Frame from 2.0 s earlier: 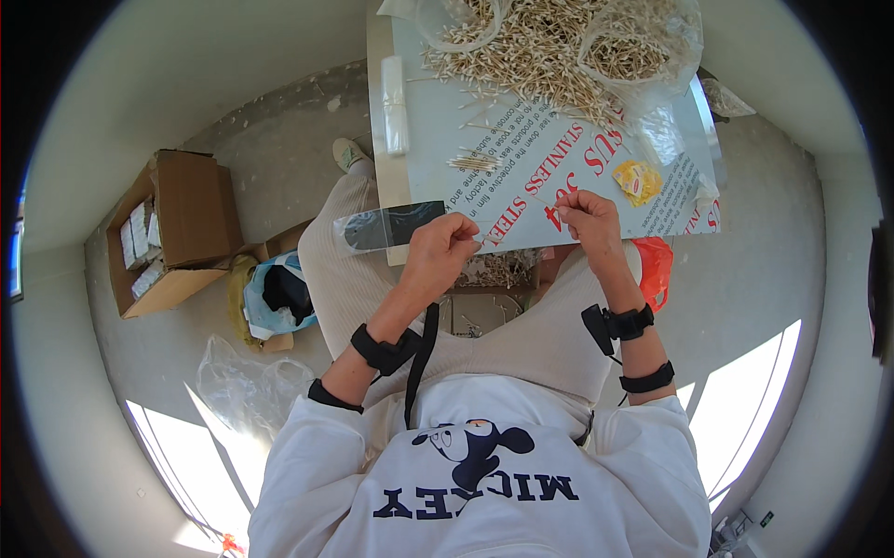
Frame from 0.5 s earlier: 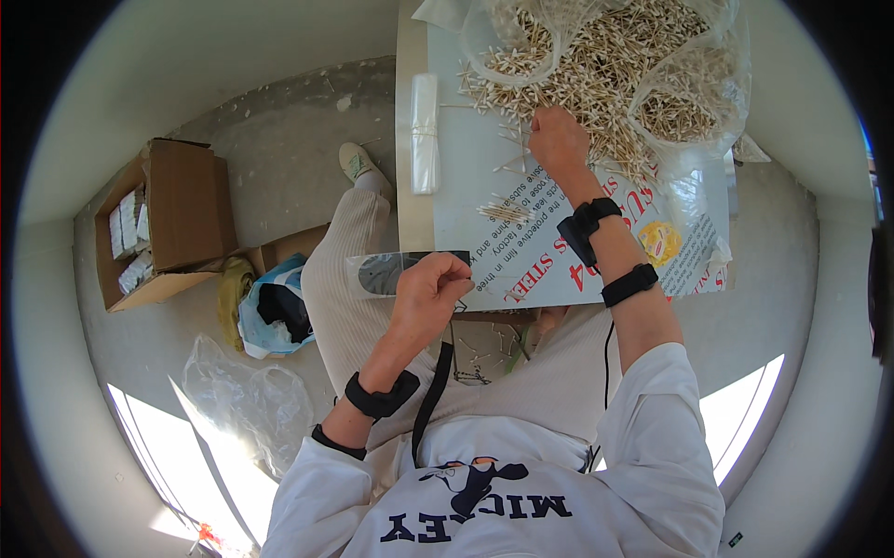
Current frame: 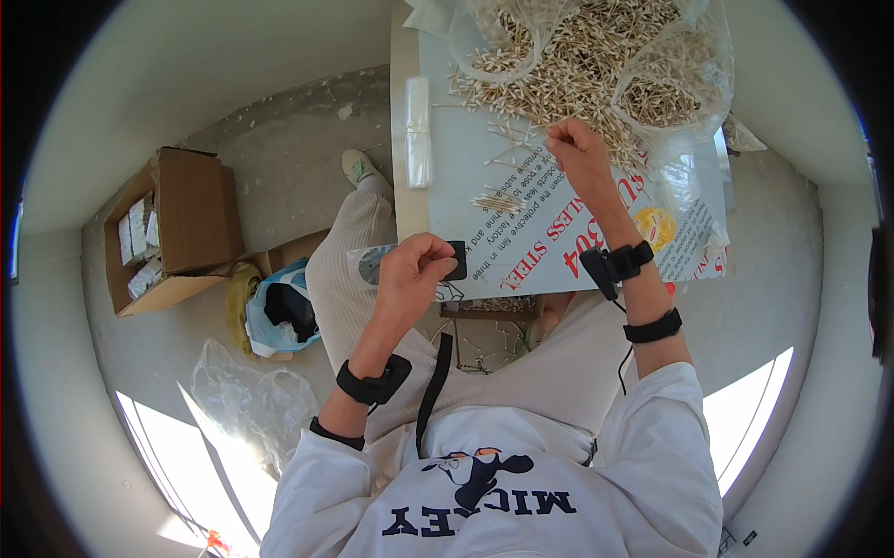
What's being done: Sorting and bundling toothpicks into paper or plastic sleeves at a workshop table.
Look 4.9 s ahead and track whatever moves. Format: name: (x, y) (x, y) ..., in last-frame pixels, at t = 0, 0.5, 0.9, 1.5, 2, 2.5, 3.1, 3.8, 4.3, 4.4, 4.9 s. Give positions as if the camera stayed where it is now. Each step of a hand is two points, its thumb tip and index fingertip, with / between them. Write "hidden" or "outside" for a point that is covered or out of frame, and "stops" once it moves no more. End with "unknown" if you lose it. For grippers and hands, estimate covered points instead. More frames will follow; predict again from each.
left hand: (450, 265)/(447, 257) (455, 193)/(453, 186) (478, 163)/(479, 156) (490, 176)/(491, 169) (486, 156)/(485, 151) (493, 140)/(487, 136) (499, 185)/(498, 179) (472, 122)/(476, 116) (504, 181)/(507, 174) (499, 177)/(501, 168) (480, 152)/(480, 145)
right hand: (550, 148)/(554, 148) (557, 233)/(565, 228) (532, 179)/(533, 175) (527, 179)/(528, 176) (511, 161)/(519, 159) (527, 167)/(534, 163) (536, 178)/(534, 175) (543, 167)/(546, 163) (535, 167)/(531, 164) (531, 176)/(525, 173) (513, 140)/(521, 135)

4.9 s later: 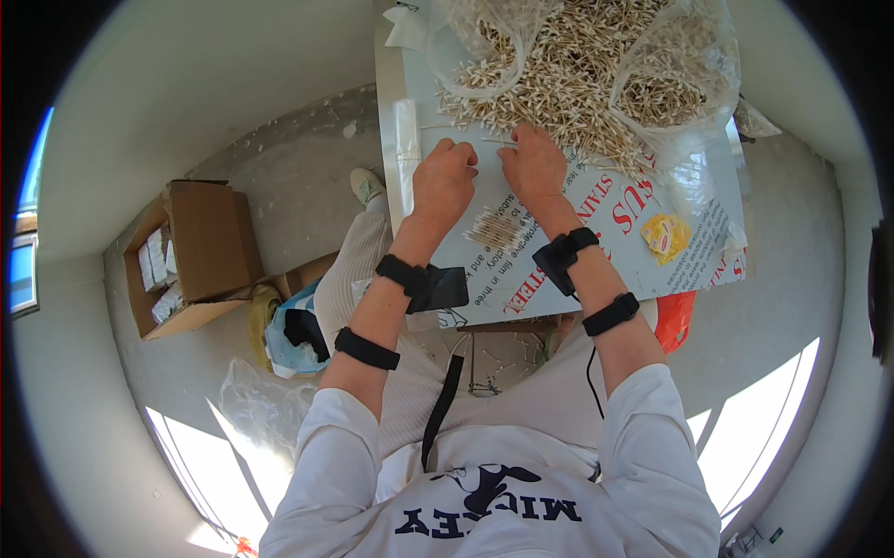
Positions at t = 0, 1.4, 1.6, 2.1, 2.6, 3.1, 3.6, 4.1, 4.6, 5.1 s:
bunch of aligned cotton swabs: (494, 230) (487, 253) stops
left hand: (472, 172)/(471, 166) (467, 226)/(466, 222) (484, 195)/(483, 187) (469, 206)/(462, 200) (467, 202)/(466, 197) (527, 219)/(529, 215) (546, 239)/(549, 231) (545, 253)/(541, 245) (561, 177)/(570, 176) (550, 195)/(555, 195)
right hand: (507, 155)/(514, 149) (513, 219)/(514, 216) (527, 190)/(530, 183) (562, 181)/(561, 170) (559, 197)/(556, 190) (592, 200)/(595, 197) (562, 235)/(562, 232) (610, 226)/(613, 221) (608, 232)/(611, 226) (606, 221)/(609, 216)

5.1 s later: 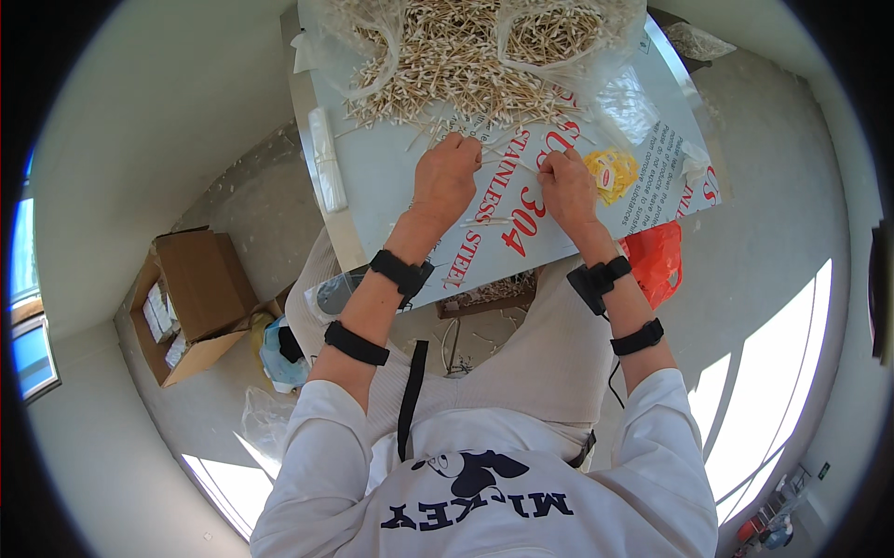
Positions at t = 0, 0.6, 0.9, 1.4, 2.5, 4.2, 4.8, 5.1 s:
left hand: (471, 164)/(475, 162) (485, 163)/(484, 161) (444, 163)/(445, 161) (469, 186)/(471, 184) (432, 155)/(430, 155) (455, 185)/(453, 180) (462, 193)/(458, 184) (427, 161)/(420, 157)
right hand: (544, 175)/(547, 169) (541, 182)/(543, 180) (501, 191)/(498, 187) (509, 157)/(505, 154) (511, 151)/(509, 145) (518, 160)/(517, 157) (511, 177)/(503, 171) (518, 161)/(516, 153)

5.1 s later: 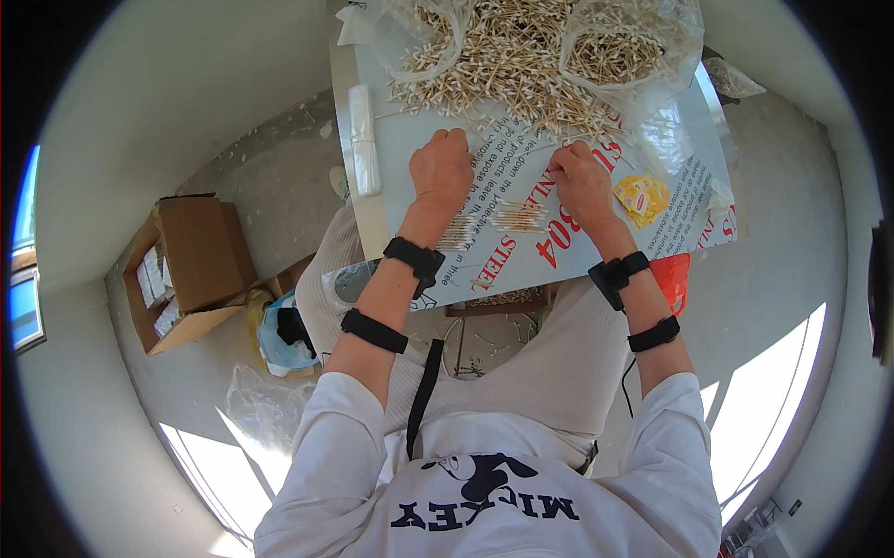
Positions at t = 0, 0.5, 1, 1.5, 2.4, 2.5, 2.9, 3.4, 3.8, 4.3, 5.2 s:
single wooden cotton swab: hidden hidden hidden hidden hidden hidden hidden hidden hidden (476, 131) (468, 167)
left hand: (468, 158)/(461, 152) (459, 171)/(451, 167) (466, 164)/(462, 163) (515, 193)/(515, 191) (490, 189)/(500, 175) (490, 191)/(500, 177) (503, 211)/(513, 201) (459, 142)/(457, 136) (449, 127)/(458, 125) (457, 135)/(460, 127) (454, 163)/(454, 160)
right hand: (557, 172)/(557, 164) (552, 168)/(554, 166) (553, 169)/(557, 166) (548, 179)/(545, 177) (542, 203)/(545, 190) (538, 206)/(543, 192) (533, 234)/(542, 214) (513, 155)/(516, 140) (536, 160)/(535, 149) (554, 170)/(553, 161) (525, 170)/(524, 166)

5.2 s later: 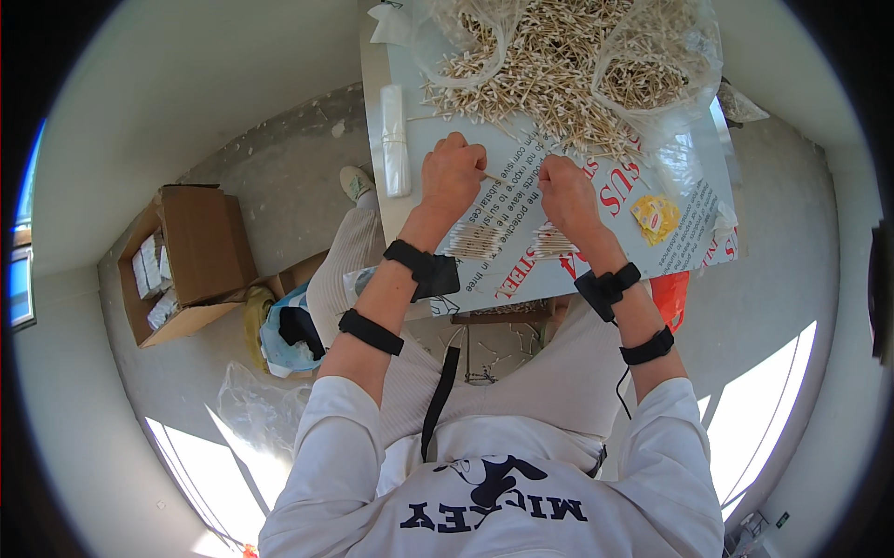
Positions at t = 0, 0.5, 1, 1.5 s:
left hand: (479, 172)/(480, 169) (469, 216)/(471, 217) (479, 178)/(481, 177) (468, 191)/(469, 193)
right hand: (547, 183)/(547, 179) (541, 179)/(539, 173) (540, 179)/(539, 174) (506, 174)/(504, 168)

